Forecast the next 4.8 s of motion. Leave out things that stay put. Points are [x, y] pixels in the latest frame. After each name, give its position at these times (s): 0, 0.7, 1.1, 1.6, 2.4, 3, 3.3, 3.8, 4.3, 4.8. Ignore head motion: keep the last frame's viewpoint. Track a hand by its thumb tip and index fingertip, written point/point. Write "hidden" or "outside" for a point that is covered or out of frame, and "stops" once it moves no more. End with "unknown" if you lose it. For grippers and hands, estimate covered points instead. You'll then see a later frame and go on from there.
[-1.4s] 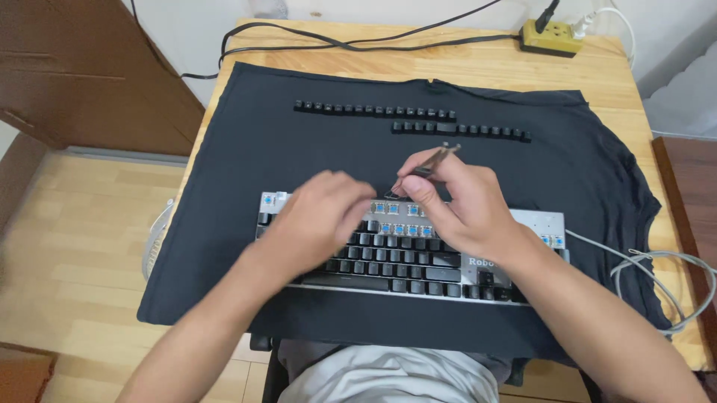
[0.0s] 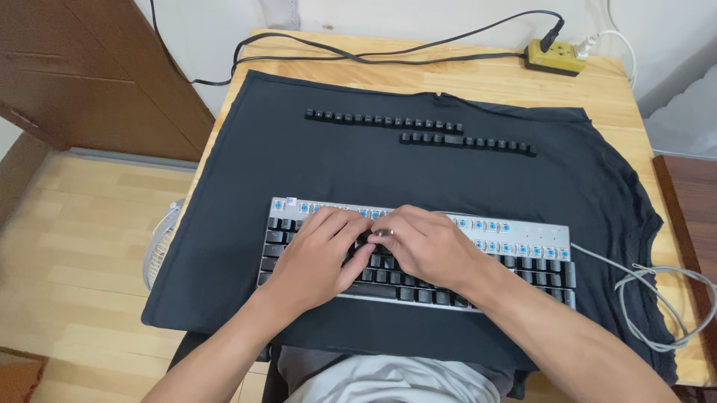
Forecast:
keycap puller: [383, 233] [402, 230] [399, 226] [407, 217] [409, 219] [407, 222] [406, 222] [428, 194] [394, 190] [388, 202]
black keycap: hidden hidden hidden [373, 225] [385, 137] [388, 137] stops
left hand: [369, 246]/[371, 227] [379, 238]/[377, 221] [386, 237]/[377, 225] [376, 230]/[377, 217] [386, 142]/[382, 134] [396, 141]/[392, 131] [394, 142]/[392, 127] [377, 204]/[384, 201] [357, 234]/[363, 227] [353, 228]/[362, 225]
right hand: [372, 234]/[369, 229] [381, 228]/[380, 229] [383, 225]/[381, 226] [390, 213]/[389, 213] [390, 217]/[387, 216] [390, 222]/[385, 217] [391, 222]/[384, 216] [408, 198]/[398, 198] [379, 194]/[374, 207] [373, 207]/[367, 213]

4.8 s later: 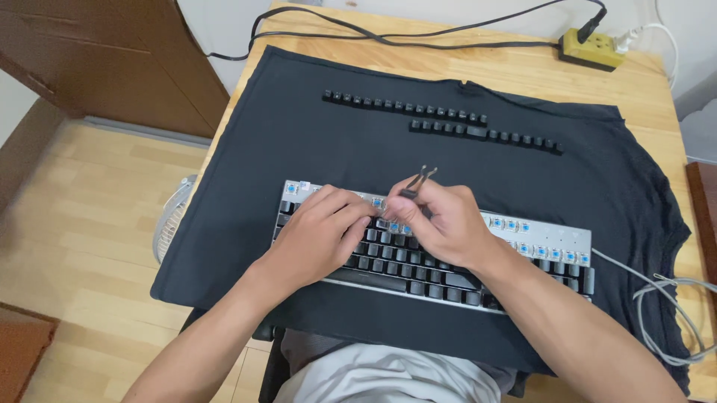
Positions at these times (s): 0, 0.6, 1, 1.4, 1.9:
keycap puller: [408, 194] [386, 212] [376, 224] [379, 216] [383, 220]
left hand: [370, 218]/[378, 216] [366, 216]/[376, 214] [362, 218]/[372, 216] [363, 216]/[373, 217] [377, 241]/[382, 208]
right hand: [392, 198]/[385, 204] [377, 216]/[382, 217] [372, 228]/[370, 223] [375, 219]/[377, 218] [382, 219]/[378, 217]

